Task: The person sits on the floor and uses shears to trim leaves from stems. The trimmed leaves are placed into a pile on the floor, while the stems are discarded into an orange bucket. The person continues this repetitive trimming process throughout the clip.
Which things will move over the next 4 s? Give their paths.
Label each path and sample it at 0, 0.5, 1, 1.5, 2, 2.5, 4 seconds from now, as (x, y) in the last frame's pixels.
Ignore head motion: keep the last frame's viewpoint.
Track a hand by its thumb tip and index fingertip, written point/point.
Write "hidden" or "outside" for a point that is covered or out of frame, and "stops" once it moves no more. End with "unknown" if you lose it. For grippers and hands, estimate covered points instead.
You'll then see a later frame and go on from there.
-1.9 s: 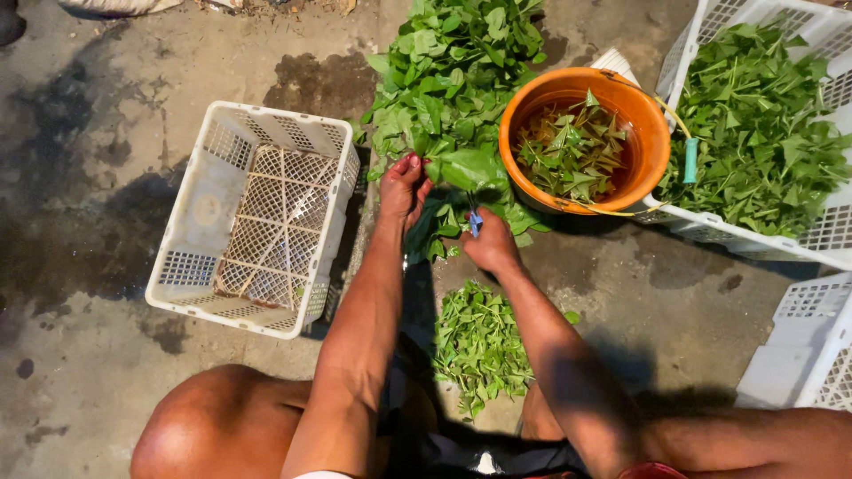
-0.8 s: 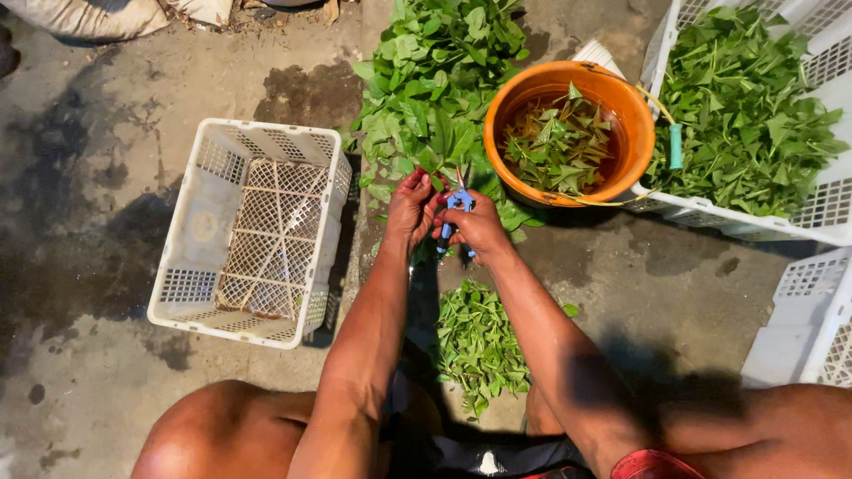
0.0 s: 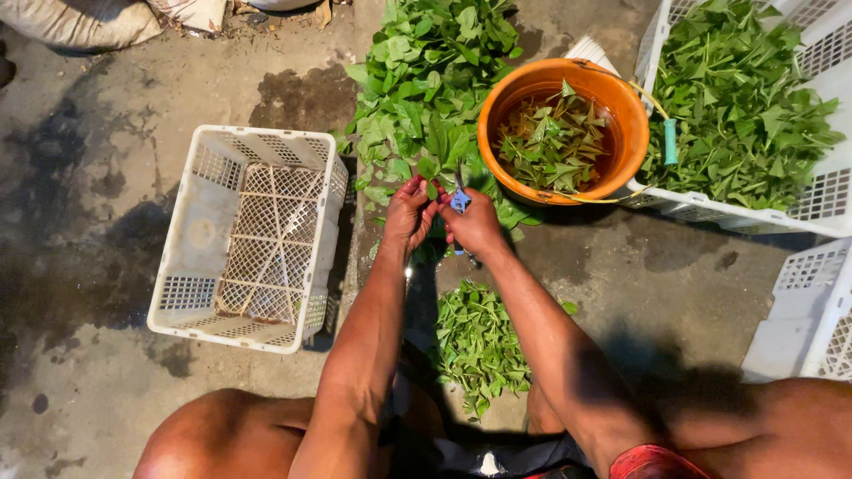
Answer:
blue-handled shears: (459, 200) (464, 201) (475, 198) (478, 199) (470, 212) (481, 211) (529, 169)
leafy green stem: (438, 160) (434, 158) (430, 173) (442, 189) (449, 201) (456, 205) (545, 140)
left hand: (424, 184)/(426, 176) (417, 181)/(421, 174) (416, 183)/(422, 178) (416, 187)/(423, 187) (429, 193)/(437, 193) (436, 193)/(440, 201) (414, 206)/(414, 192)
right hand: (439, 207)/(445, 204) (448, 219)/(461, 206) (468, 217)/(474, 208) (475, 218)/(476, 205) (468, 229)/(470, 206) (483, 231)/(480, 205) (507, 167)/(513, 151)

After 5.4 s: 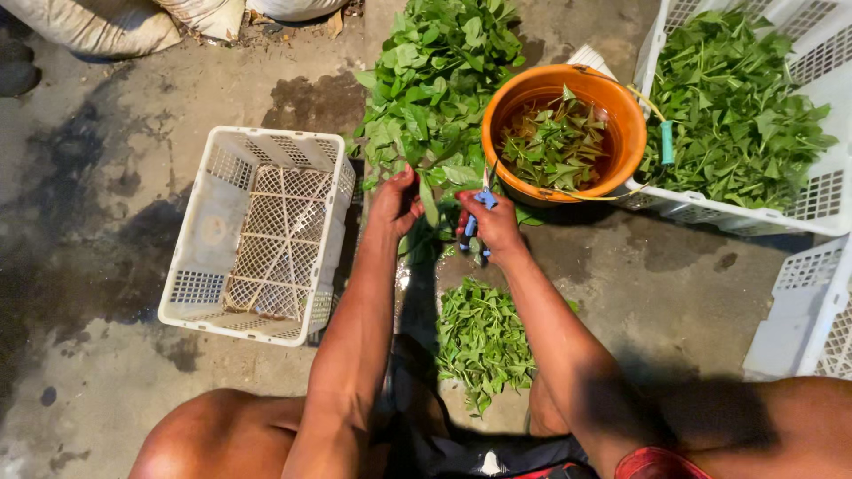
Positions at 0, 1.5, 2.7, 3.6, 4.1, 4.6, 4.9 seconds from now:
blue-handled shears: (485, 200) (475, 211) (484, 218) (493, 215) (555, 185) (504, 209) (495, 216)
leafy green stem: (427, 194) (455, 215) (457, 215) (456, 216) (555, 149) hidden hidden
left hand: (408, 165)/(413, 176) (441, 184)/(440, 194) (432, 197)/(430, 205) (443, 202)/(441, 213) (399, 204)/(395, 202) (434, 228)/(437, 201) (428, 229)/(427, 208)
right hand: (462, 199)/(460, 198) (476, 234)/(477, 207) (481, 240)/(483, 216) (472, 222)/(474, 221) (533, 175)/(536, 167) (483, 207)/(483, 202) (474, 216)/(474, 212)

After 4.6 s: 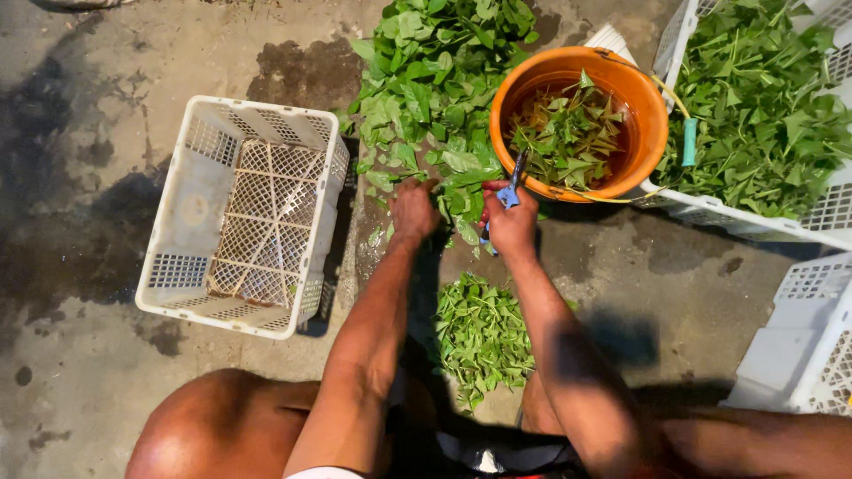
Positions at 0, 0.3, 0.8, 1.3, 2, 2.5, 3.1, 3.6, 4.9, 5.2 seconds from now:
blue-handled shears: (509, 196) (497, 203) (490, 209) (472, 208) (512, 183) (492, 194) (468, 214) (473, 209) (499, 206) (489, 201)
broad-leaved green stem: hidden (439, 209) (411, 208) (416, 136) (480, 173) (437, 144) (434, 170) (444, 161) (463, 163) (464, 174)
left hand: (432, 210)/(436, 181) (425, 211)/(425, 188) (387, 171)/(381, 172) (393, 154)/(397, 160) (461, 209)/(458, 201) (430, 178)/(428, 169) (414, 170)/(419, 164) (439, 172)/(433, 171) (440, 188)/(433, 181) (436, 192)/(434, 184)
right hand: (486, 193)/(486, 187) (476, 201)/(475, 196) (472, 211)/(472, 206) (452, 211)/(452, 199) (492, 175)/(485, 171) (476, 205)/(476, 189) (463, 226)/(464, 203) (464, 225)/(465, 207) (490, 228)/(497, 205) (485, 225)/(488, 202)

